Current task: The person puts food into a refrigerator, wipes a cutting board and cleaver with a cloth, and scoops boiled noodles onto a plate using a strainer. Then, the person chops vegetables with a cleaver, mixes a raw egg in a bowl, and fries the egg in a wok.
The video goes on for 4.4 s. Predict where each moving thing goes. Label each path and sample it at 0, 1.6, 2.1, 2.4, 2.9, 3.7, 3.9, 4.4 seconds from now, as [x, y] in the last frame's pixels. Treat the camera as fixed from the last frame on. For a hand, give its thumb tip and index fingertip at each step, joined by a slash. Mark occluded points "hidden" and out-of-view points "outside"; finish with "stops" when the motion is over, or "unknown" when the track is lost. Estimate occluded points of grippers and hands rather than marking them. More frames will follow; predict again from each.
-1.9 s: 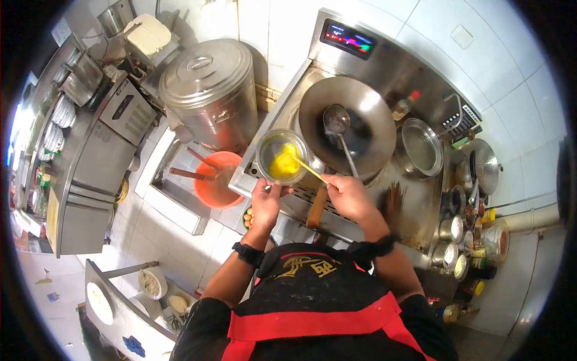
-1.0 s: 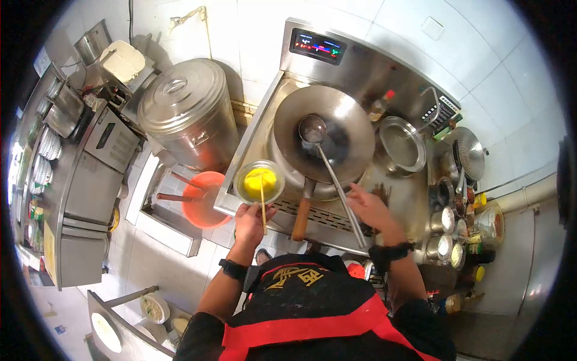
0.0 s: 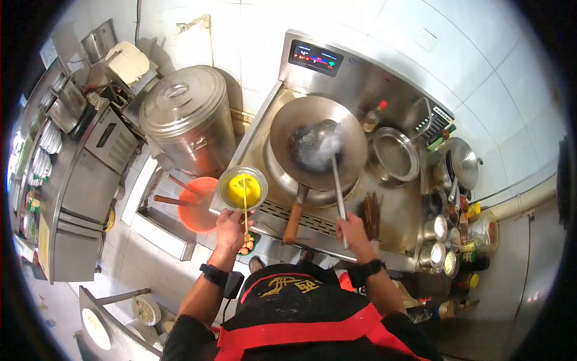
small steel bowl: [243, 189] [330, 138] [393, 232] [402, 235] stops
wooden chopsticks: [245, 207] [345, 150] [393, 231] [391, 246] stops
long-handled steel ladle: [336, 177] [389, 194] [356, 186] [360, 183] [342, 194] [330, 187] [334, 201] [326, 188]
scrambled egg: hidden [324, 156] [317, 157] [317, 157] [311, 159] stops
left hand: [239, 206]/[242, 203] [321, 147]/[323, 141] [387, 241]/[384, 237] [400, 234]/[394, 234] [298, 225]/[292, 233] [221, 332]/[218, 333] [215, 303]/[218, 305] [224, 305]/[222, 299]
right hand: [338, 215]/[337, 219] [366, 239]/[368, 231] [342, 253]/[342, 244] [354, 254]/[352, 250] [344, 227]/[343, 233] [339, 218]/[338, 222] [328, 234]/[331, 235] [334, 227]/[334, 230]

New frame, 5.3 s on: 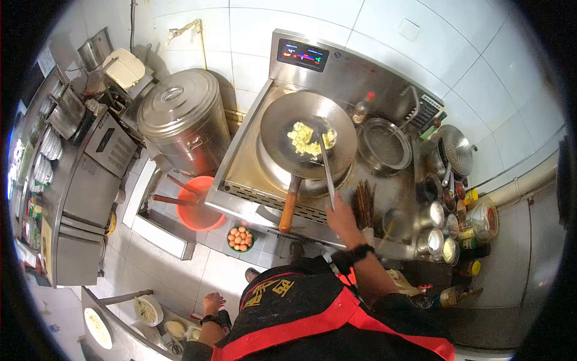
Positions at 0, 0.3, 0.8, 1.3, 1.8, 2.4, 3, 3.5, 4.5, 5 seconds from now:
long-handled steel ladle: [326, 167] [322, 179] [328, 176] [319, 188] stops
cleaver with wooden handle: hidden hidden hidden hidden hidden hidden outside outside [157, 319] [330, 149]
white onion slices: hidden hidden hidden hidden hidden hidden outside outside [133, 342] [315, 128]
scrambled egg: [307, 140] [300, 151] [302, 149] stops
left hand: [217, 290]/[221, 291] [221, 299]/[222, 299] [220, 288]/[222, 289] [232, 297]/[228, 297] [229, 279]/[230, 279] [241, 324]/[240, 326] [201, 359]/[195, 360] outside [151, 328]/[138, 326] [311, 134]/[307, 125]
right hand: [329, 209]/[339, 193] [337, 222]/[343, 206] [344, 223]/[350, 206] [354, 204]/[354, 199] [421, 110]/[421, 112] [375, 82]/[375, 69] [271, 209]/[249, 196] outside [199, 346]/[201, 342] [332, 201]/[336, 202]

